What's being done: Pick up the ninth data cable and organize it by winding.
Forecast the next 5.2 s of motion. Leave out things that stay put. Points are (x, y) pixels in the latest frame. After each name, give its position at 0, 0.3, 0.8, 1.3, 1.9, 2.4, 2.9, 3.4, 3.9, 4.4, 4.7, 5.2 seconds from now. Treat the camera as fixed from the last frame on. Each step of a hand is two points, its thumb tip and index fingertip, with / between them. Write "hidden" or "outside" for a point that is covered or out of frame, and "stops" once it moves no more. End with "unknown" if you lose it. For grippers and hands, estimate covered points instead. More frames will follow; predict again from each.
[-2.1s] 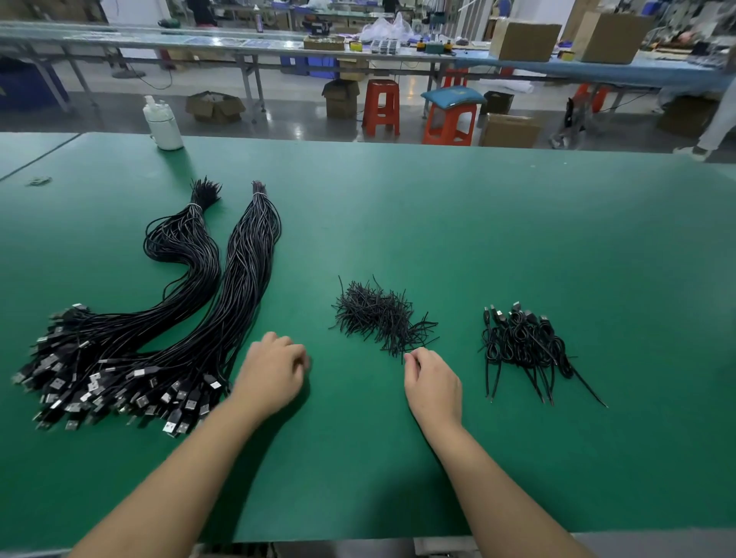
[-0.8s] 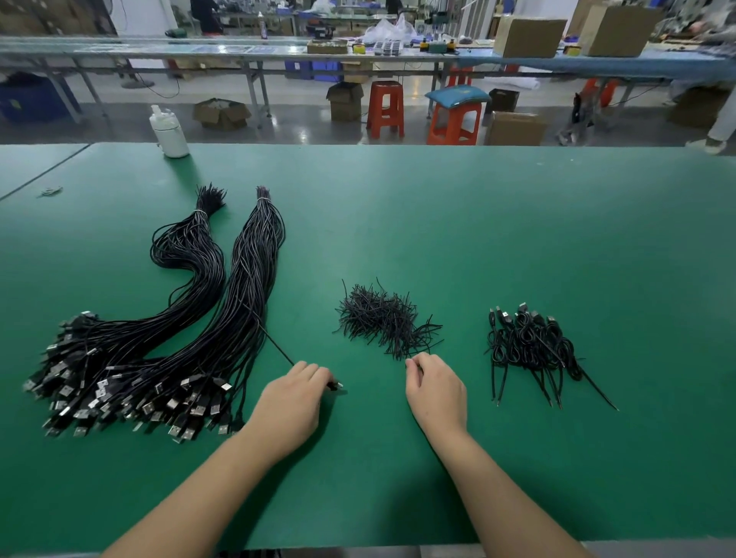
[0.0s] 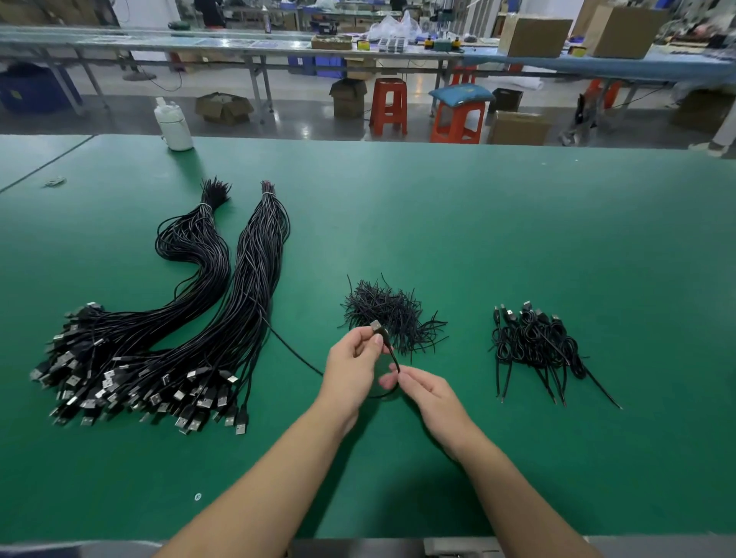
black USB data cable: (315, 369) (320, 366) (364, 407) (389, 390) (346, 363) (385, 384) (336, 358) (381, 378) (364, 355) (387, 377) (395, 386) (397, 367)
left hand: (378, 338)/(386, 339) (389, 343)/(413, 346) (336, 294)/(354, 296) (376, 386)/(380, 411) (320, 311)/(344, 310) (379, 394)/(382, 418) (320, 329)/(344, 328) (385, 377)/(395, 401) (358, 344)/(376, 343) (386, 338)/(400, 349) (408, 358)/(420, 378) (398, 351)/(384, 372)
right hand: (398, 377)/(383, 389) (386, 369)/(383, 391) (374, 372)/(392, 405) (383, 366)/(376, 390) (369, 384)/(375, 411) (377, 376)/(392, 404) (373, 380)/(378, 414) (385, 362)/(384, 402) (384, 369)/(372, 380) (373, 400)/(375, 370) (375, 405)/(389, 390) (399, 377)/(402, 384)

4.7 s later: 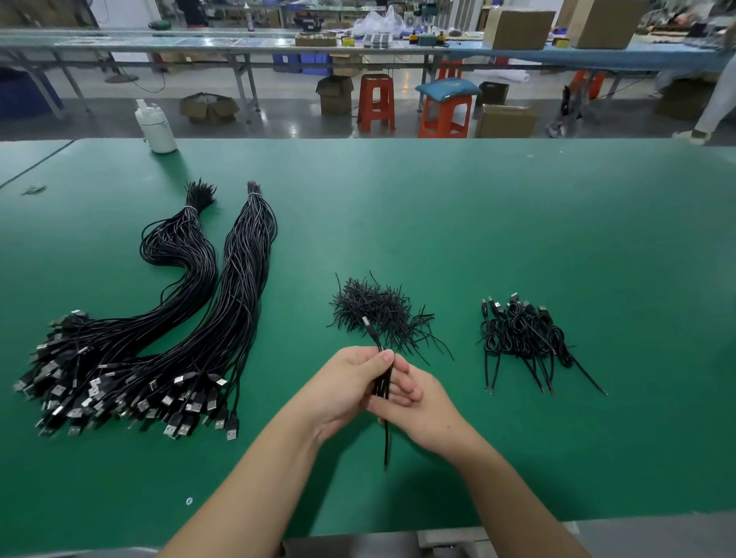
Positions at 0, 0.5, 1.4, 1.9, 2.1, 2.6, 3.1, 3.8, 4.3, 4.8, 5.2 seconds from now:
black USB data cable: (383, 382) (385, 363) (390, 351) (417, 344) (423, 341) (413, 344) (404, 353) (416, 352) (419, 355) (419, 359) (416, 361)
black twist tie: hidden hidden hidden hidden hidden (379, 330) (388, 349) (410, 351) (413, 353) stops
left hand: (395, 353)/(407, 373) (385, 347)/(372, 369) (393, 339)/(391, 349) (391, 309)/(397, 320) (397, 321)/(384, 321) (374, 328)/(376, 333) (395, 349)/(399, 356) (385, 363)/(403, 360) (394, 355)/(407, 355) (401, 351)/(405, 356) (400, 355)/(405, 362)
right hand: (364, 402)/(378, 386) (388, 373)/(391, 379) (393, 360)/(396, 371) (415, 352)/(417, 376) (420, 348)/(419, 372) (406, 352)/(416, 375) (401, 358)/(397, 359) (405, 352)/(403, 372) (410, 355)/(412, 372) (414, 362)/(412, 375) (409, 371)/(412, 380)

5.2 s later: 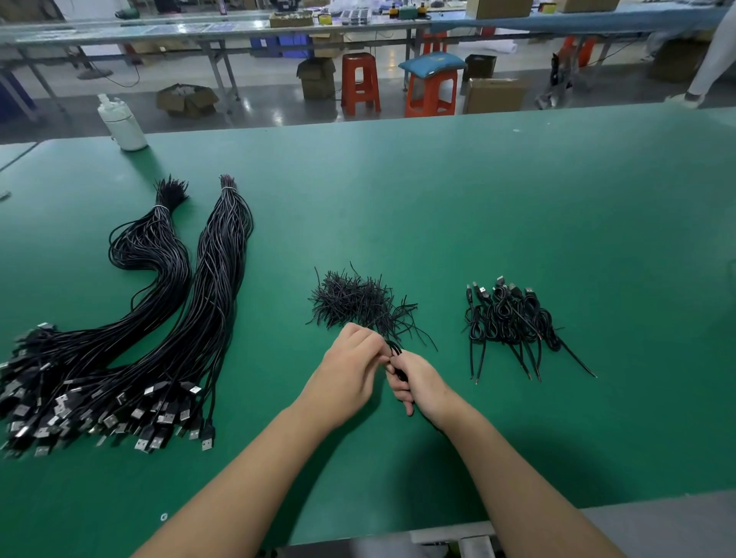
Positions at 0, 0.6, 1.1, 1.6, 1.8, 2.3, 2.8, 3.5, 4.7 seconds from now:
black USB data cable: (396, 356) (395, 369) (367, 378) (368, 381) (370, 381) (369, 377) (377, 380) (352, 358) (372, 350)
black twist tie: (389, 354) (387, 361) hidden hidden hidden hidden hidden hidden (363, 351)
left hand: (377, 351)/(382, 358) (368, 361)/(380, 362) (363, 364)/(366, 374) (371, 359)/(360, 365) (374, 361)/(368, 370) (373, 377)/(376, 366) (366, 371)/(367, 375) (338, 351)/(334, 354) (357, 348)/(355, 352)
right hand: (390, 366)/(394, 375) (391, 361)/(394, 375) (366, 381)/(374, 392) (370, 385)/(375, 390) (372, 385)/(373, 385) (374, 382)/(374, 379) (379, 406)/(382, 401) (415, 328)/(404, 312) (367, 363)/(364, 352)

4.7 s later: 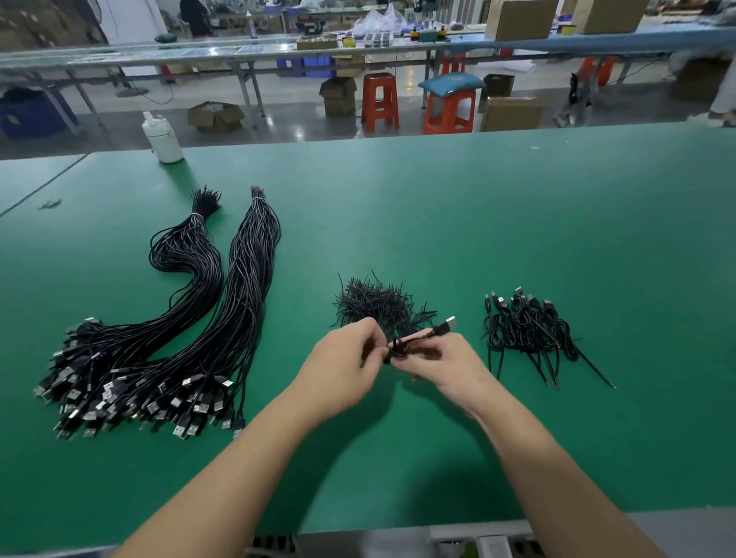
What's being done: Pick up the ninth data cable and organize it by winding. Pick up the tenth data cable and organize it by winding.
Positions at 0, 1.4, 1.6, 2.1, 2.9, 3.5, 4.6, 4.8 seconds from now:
black USB data cable: (397, 349) (404, 376) (406, 376) (399, 357) (442, 357) (509, 325) hidden hidden
left hand: (383, 347)/(381, 350) (381, 363)/(382, 368) (381, 369)/(384, 370) (385, 358)/(385, 361) (345, 372)/(351, 362) (313, 371)/(316, 368) (235, 372)/(258, 350) (236, 369)/(256, 363)
right hand: (391, 362)/(389, 352) (396, 352)/(401, 344) (398, 351)/(394, 357) (401, 363)/(396, 353) (437, 341)/(437, 357) (452, 331)/(450, 335) (420, 364)/(425, 346) (421, 365)/(425, 348)

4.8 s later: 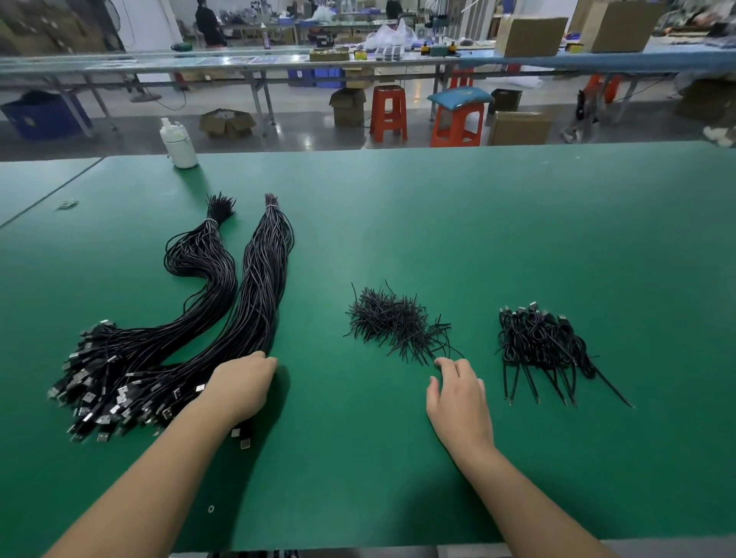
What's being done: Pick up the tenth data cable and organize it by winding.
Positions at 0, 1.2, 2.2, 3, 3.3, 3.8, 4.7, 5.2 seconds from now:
black USB data cable: hidden (281, 343) (303, 344) (341, 337) (336, 337) (332, 341) (363, 374) (385, 414)
left hand: (250, 377)/(269, 371) (295, 375)/(306, 364) (358, 371)/(350, 377) (368, 371)/(369, 383) (376, 372)/(378, 377) (379, 375)/(401, 379) (316, 310)/(346, 302) (385, 421)/(376, 454)
right hand: (436, 378)/(439, 361) (436, 376)/(437, 361) (435, 376)/(439, 360) (393, 393)/(381, 383) (371, 400)/(368, 403) (381, 397)/(372, 406) (376, 390)/(383, 420) (385, 383)/(391, 428)

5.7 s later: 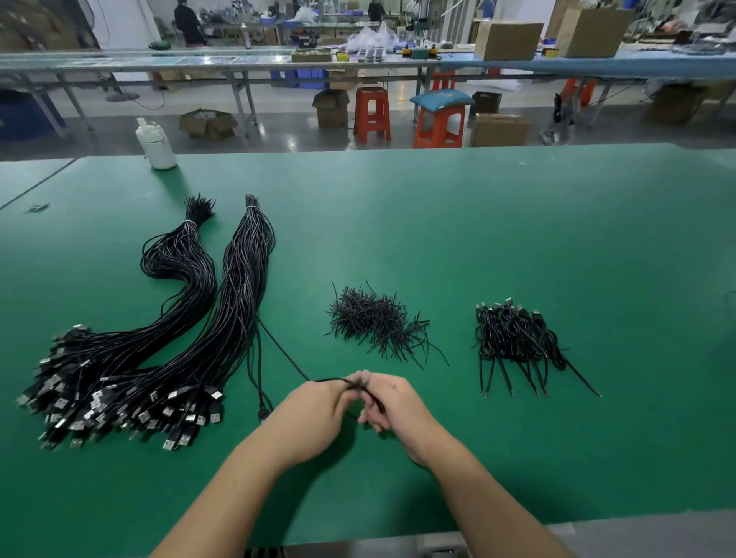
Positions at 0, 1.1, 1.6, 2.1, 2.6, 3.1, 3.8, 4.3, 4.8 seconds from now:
black USB data cable: (358, 388) (343, 398) (316, 361) (359, 355) (346, 368) (363, 383) (372, 360) (363, 376) (395, 364)
left hand: (351, 388)/(359, 402) (353, 397)/(357, 434) (293, 314)/(320, 312) (357, 358)/(358, 384) (343, 319)/(360, 328) (376, 354)/(394, 375) (378, 350)/(363, 359) (372, 365)/(363, 372) (390, 352)/(386, 357)
right hand: (360, 373)/(366, 407) (355, 361)/(372, 397) (351, 378)/(365, 414) (371, 345)/(365, 367) (365, 382)/(354, 399) (352, 399)/(354, 369) (379, 375)/(374, 363) (370, 392)/(350, 377) (396, 373)/(394, 395)

